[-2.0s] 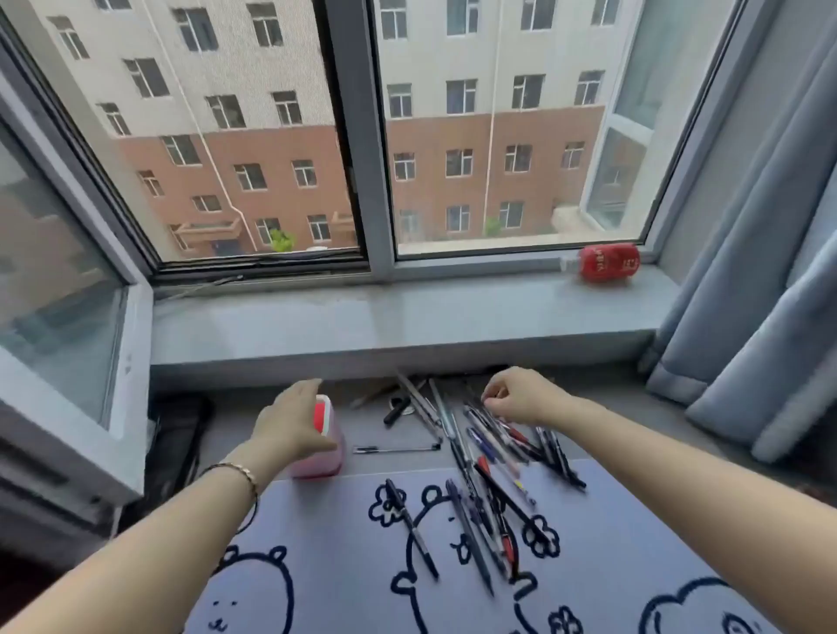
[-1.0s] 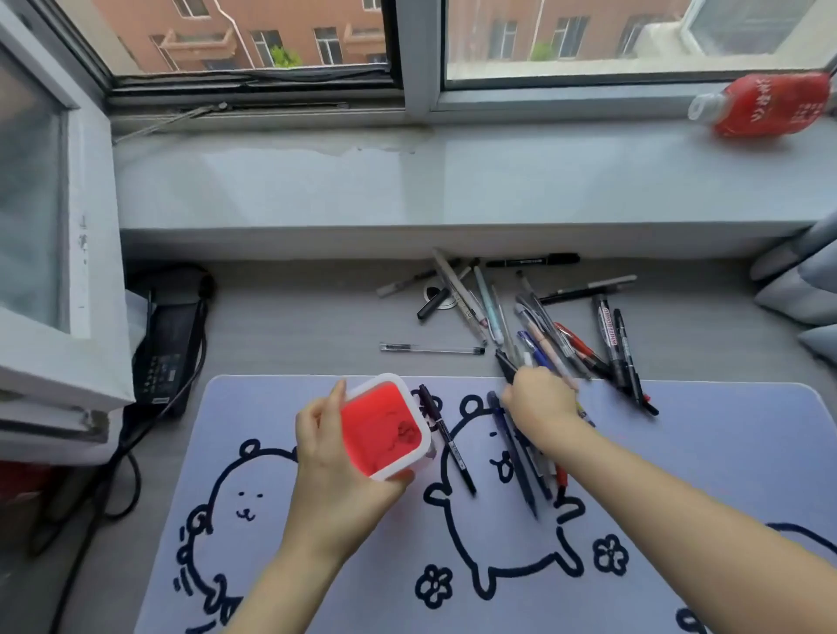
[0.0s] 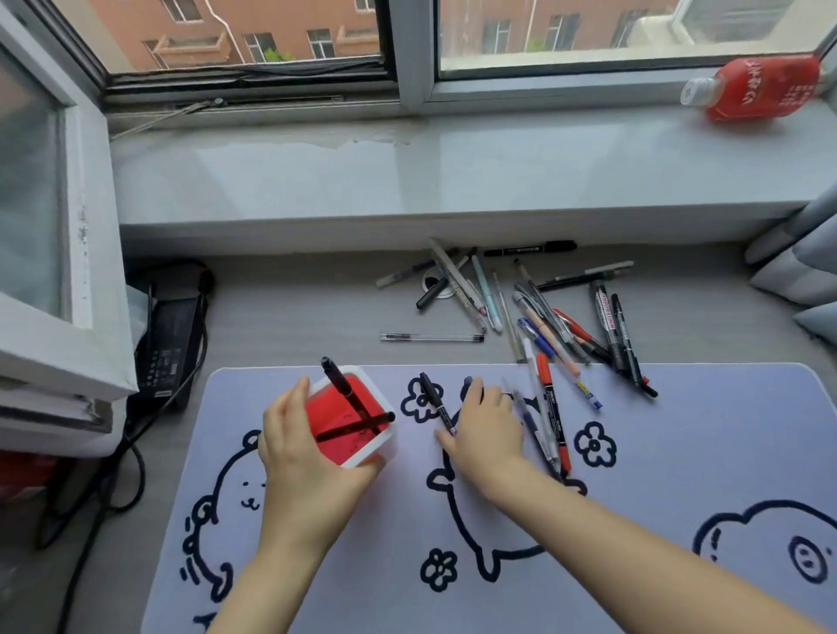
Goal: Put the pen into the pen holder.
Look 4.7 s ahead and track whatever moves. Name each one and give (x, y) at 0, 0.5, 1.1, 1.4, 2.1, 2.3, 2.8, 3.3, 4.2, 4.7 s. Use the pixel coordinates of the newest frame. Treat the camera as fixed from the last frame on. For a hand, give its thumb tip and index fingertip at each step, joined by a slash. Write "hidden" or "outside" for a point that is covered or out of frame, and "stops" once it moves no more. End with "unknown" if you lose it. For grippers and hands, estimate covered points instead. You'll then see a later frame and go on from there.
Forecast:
red and white pen holder: (351, 418) (405, 431) (408, 413) (413, 432) (474, 423) (485, 430) (525, 387) (606, 336) (604, 374) (588, 413)
pair of black pens: (356, 408) (411, 419) (404, 408) (415, 418) hidden hidden hidden hidden hidden hidden
bunch of black and dark gray pens: (442, 412) (532, 316) (414, 409) (419, 425) (479, 416) (482, 435) (532, 401) (613, 357) (612, 385) hidden
bunch of translucent white pens: (538, 412) (538, 412) (530, 367) (513, 360) (559, 376) (554, 408) (524, 359) (628, 328) (625, 359) (602, 348)
clear pen with black tip: (432, 337) (432, 337) (432, 337) (432, 337) (432, 337) (432, 337) (432, 337) (453, 332) (476, 330) (510, 326)
clear pen with black grip: (437, 289) (437, 289) (437, 289) (437, 289) (437, 289) (437, 289) (437, 289) (437, 289) (467, 326) (576, 381)
left hand: (387, 453)/(312, 370) (437, 459)/(370, 369) (445, 445)/(374, 360) (452, 463)/(375, 377) (510, 454)/(453, 356) (520, 467)/(467, 364) (540, 441)/(512, 312) (442, 327)/(418, 276) (438, 347)/(465, 352) (554, 394)/(573, 385)
right hand: (439, 419)/(481, 375) (515, 273)/(526, 248) (527, 398)/(528, 379) (525, 390)/(526, 346) (510, 392)/(553, 309) (516, 419)/(566, 343) (526, 471)/(530, 321) (578, 383)/(614, 319) (579, 429)/(613, 343) (548, 459)/(568, 374)

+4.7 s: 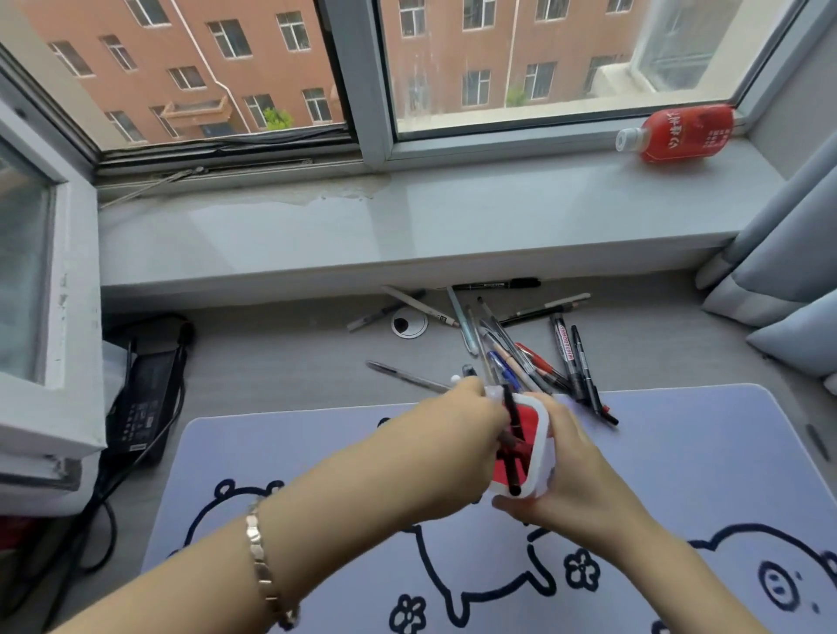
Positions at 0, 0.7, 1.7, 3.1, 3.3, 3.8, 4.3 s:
red and white pen holder: (522, 447) (536, 407) (509, 410) (544, 401) (536, 412) (523, 433) (519, 438)
bunch of translucent white pens: (545, 380) (515, 366) (480, 358) (531, 357) hidden hidden hidden
bunch of white and gray pens: (418, 306) (418, 306) (418, 306) (394, 335) (436, 354) (506, 329) (394, 362)
left hand: (489, 430)/(511, 420) (435, 347)/(438, 329) (487, 410)/(496, 358) (374, 345)/(374, 354) (396, 363)/(396, 378) (479, 332)/(496, 353) (416, 368)/(412, 350)
right hand: (492, 494)/(497, 411) (512, 456)/(541, 372) (476, 469)/(496, 380) (520, 457)/(542, 370) (512, 468)/(534, 376) (499, 490)/(521, 396) (495, 498)/(520, 402)

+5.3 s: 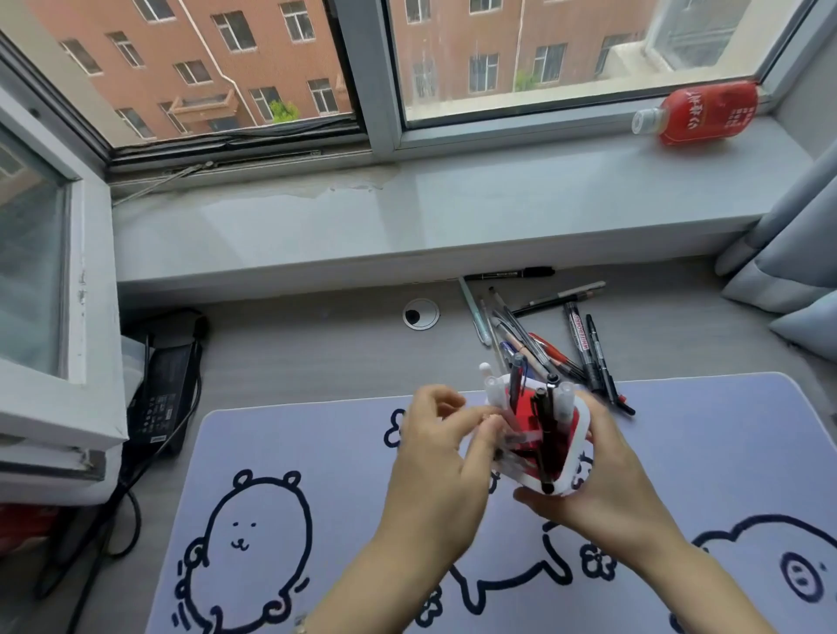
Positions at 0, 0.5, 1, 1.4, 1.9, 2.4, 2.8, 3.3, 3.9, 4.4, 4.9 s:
red and white pen holder: (543, 438) (451, 396) (376, 378) (387, 400) (390, 420) (397, 440) (394, 421) (456, 421) (442, 443) (414, 442) (433, 442)
bunch of white and gray pens: (507, 425) (425, 395) (350, 375) (361, 400) hidden hidden hidden hidden hidden hidden hidden
mint green pen bunched with a clear pen: (473, 311) (473, 311) (472, 321) (465, 331) (486, 363) (493, 358) (530, 272) (525, 387) (449, 427) (423, 425) (444, 420)
red and black marker: (486, 405) (486, 405) (486, 405) (486, 405) (486, 405) (486, 405) (486, 405) (486, 405) (486, 405) (489, 368) (562, 332)
blue capped pen: hidden hidden (506, 370) (506, 370) (506, 370) (506, 370) (506, 370) hidden hidden (495, 361) (550, 346)
left hand: (497, 407)/(515, 407) (484, 444)/(450, 347) (418, 416)/(373, 344) (430, 445)/(383, 363) (434, 468)/(393, 393) (433, 494)/(401, 414) (443, 462)/(396, 388) (504, 475)/(460, 391) (478, 473)/(435, 421) (457, 481)/(410, 420) (474, 470)/(432, 414)
right hand: (512, 502)/(542, 392) (484, 459)/(458, 339) (479, 310)/(467, 314) (491, 331)/(475, 331) (517, 362)/(493, 358) (516, 357)/(496, 355) (516, 277)/(509, 283) (491, 379)/(575, 302) (480, 406)/(459, 378) (504, 389)/(505, 375) (551, 317)/(545, 324)

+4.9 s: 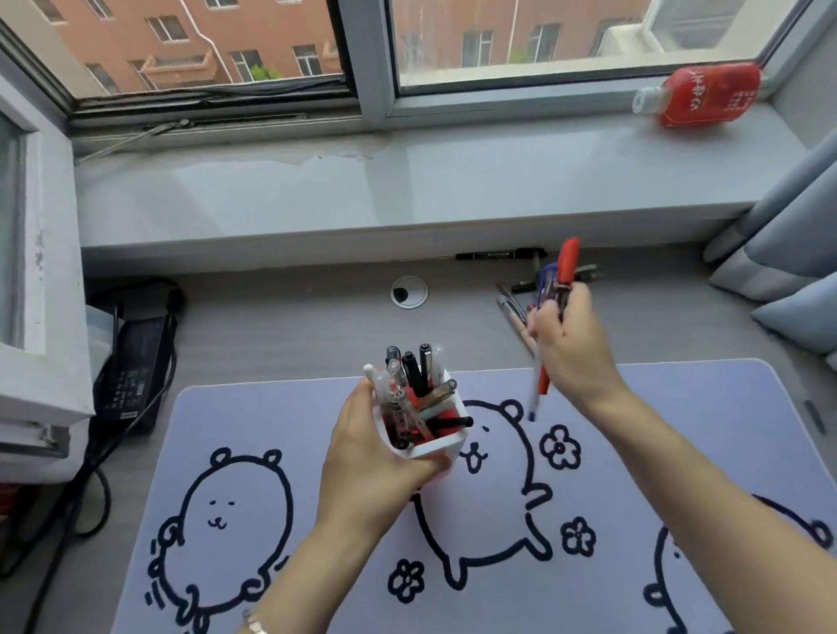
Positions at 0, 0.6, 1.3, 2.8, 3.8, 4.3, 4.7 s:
red and white pen holder: (421, 421) (498, 430) (452, 406) (475, 442) (475, 450) (493, 451) (483, 426)
mint green pen bunched with a clear pen: (434, 399) (510, 414) hidden hidden hidden hidden hidden
red and black marker: (557, 311) (573, 397) (448, 392) (492, 459) (506, 453) (528, 473) (504, 434)
blue capped pen: (541, 327) (539, 370) (464, 365) (513, 394) (500, 388) stops
pale pink pen bunched with a gray pen: (517, 319) (517, 319) (517, 319) (543, 386) (559, 386) (501, 429) (479, 396)
left hand: (462, 449)/(420, 392) (544, 473)/(495, 396) (492, 428)/(448, 377) (499, 489)/(451, 386) (519, 490)/(469, 408) (528, 504)/(481, 402) (517, 465)/(475, 381)
right hand: (545, 297)/(539, 304) (547, 348)/(641, 275) (481, 325)/(452, 319) (523, 396)/(554, 409) (543, 363)/(566, 335) (502, 360)/(463, 348) (495, 341)/(443, 310)

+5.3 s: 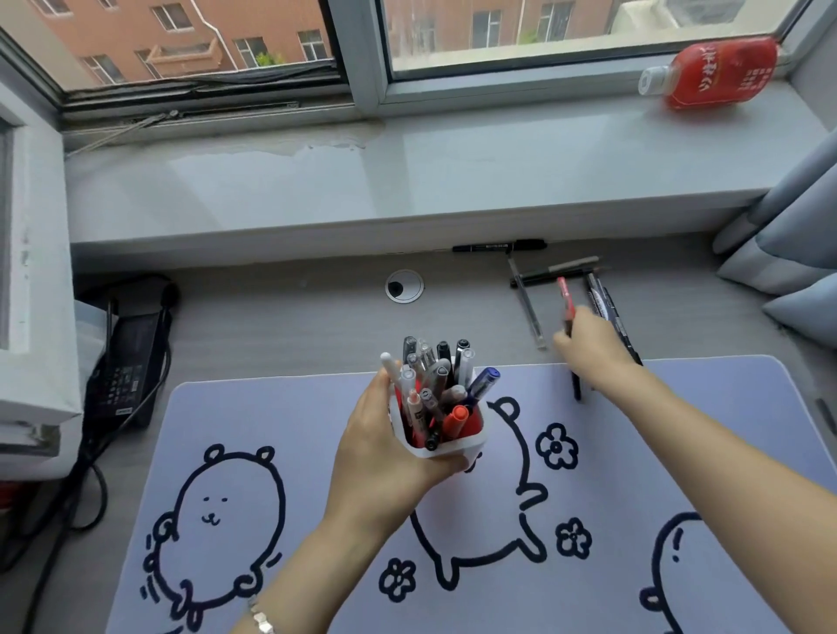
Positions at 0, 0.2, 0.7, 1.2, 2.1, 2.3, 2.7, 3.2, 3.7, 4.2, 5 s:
red and white pen holder: (438, 418) (441, 422) (498, 444) (475, 435) (456, 411) (447, 419) (455, 428) stops
red and black marker: (454, 422) (457, 421) (509, 439) (489, 447) (458, 428) (448, 436) hidden hidden hidden hidden hidden
blue capped pen: (480, 387) (481, 386) (538, 390) (539, 382) (497, 374) (481, 392) hidden hidden hidden hidden hidden
red gel pen bunched with a black pen: (570, 329) (637, 307) (619, 369) (558, 379) (491, 390) (473, 413) hidden hidden hidden hidden hidden
silver and black marker: (600, 303) (600, 303) (600, 303) (600, 303) (619, 306) (612, 347) (588, 379) (548, 409) (488, 400) (462, 398) hidden
slim black marker: (620, 324) (620, 324) (620, 324) (620, 324) (647, 339) (633, 346) (630, 364) (591, 374) (496, 319) (475, 372) (578, 407)
left hand: (480, 463)/(441, 376) (478, 465)/(441, 381) (542, 490)/(499, 397) (525, 475)/(481, 383) (486, 449)/(447, 365) (478, 451)/(442, 375) (509, 408)/(488, 367) (444, 382)/(458, 377) (456, 384)/(467, 380) (467, 415)/(446, 354) (463, 399)/(474, 389)
right hand: (564, 327)/(568, 325) (609, 271)/(608, 287) (569, 351)/(621, 300) (495, 423)/(482, 359) (613, 318)/(621, 333) (624, 371)/(615, 362) (592, 399)/(611, 391) (563, 413)/(576, 413) (476, 321)/(516, 363) (450, 389)/(455, 391) (590, 412)/(580, 415)

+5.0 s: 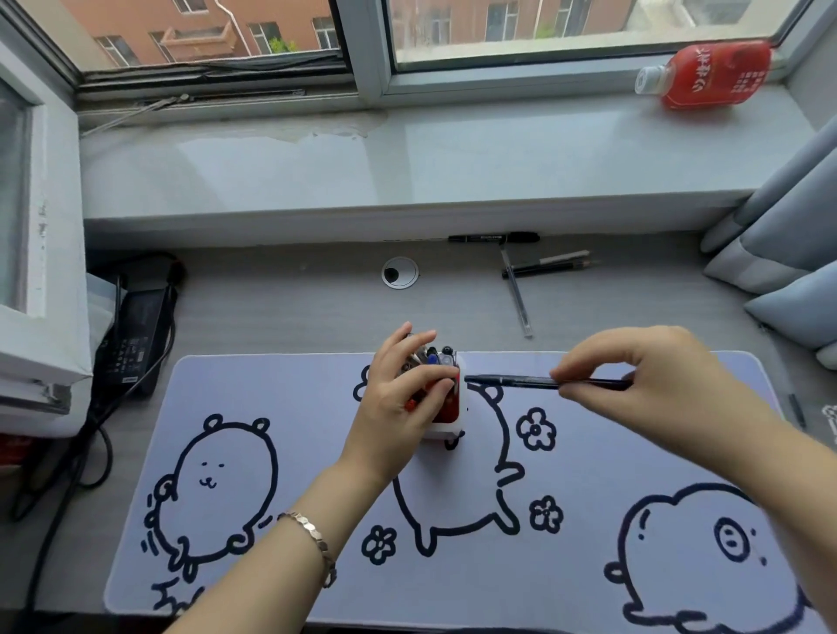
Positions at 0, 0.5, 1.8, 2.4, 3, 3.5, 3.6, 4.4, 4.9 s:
slim black marker: (543, 382) (435, 372) hidden hidden hidden hidden hidden hidden hidden
black gel pen: (543, 269) (543, 269) (555, 356) (463, 420) (447, 410) hidden hidden hidden hidden
translucent gray gel pen: (517, 293) (517, 293) (552, 343) (443, 378) (486, 367) (558, 362) (540, 368) (522, 367) (511, 436)
left hand: (444, 376)/(455, 369) (447, 380)/(444, 336) (443, 384)/(443, 346) (442, 396)/(444, 337) (451, 408)/(458, 386) (442, 413)/(444, 386) (437, 413)/(442, 387) (462, 410)/(462, 401) (442, 399)/(437, 398)
right hand: (554, 388)/(541, 387) (423, 372)/(429, 328) (550, 351)/(534, 368) (469, 391)/(481, 395) (475, 394)/(485, 380) (513, 389)/(550, 394) (499, 392)/(534, 400) (501, 370)/(514, 398) (537, 418)/(517, 419)

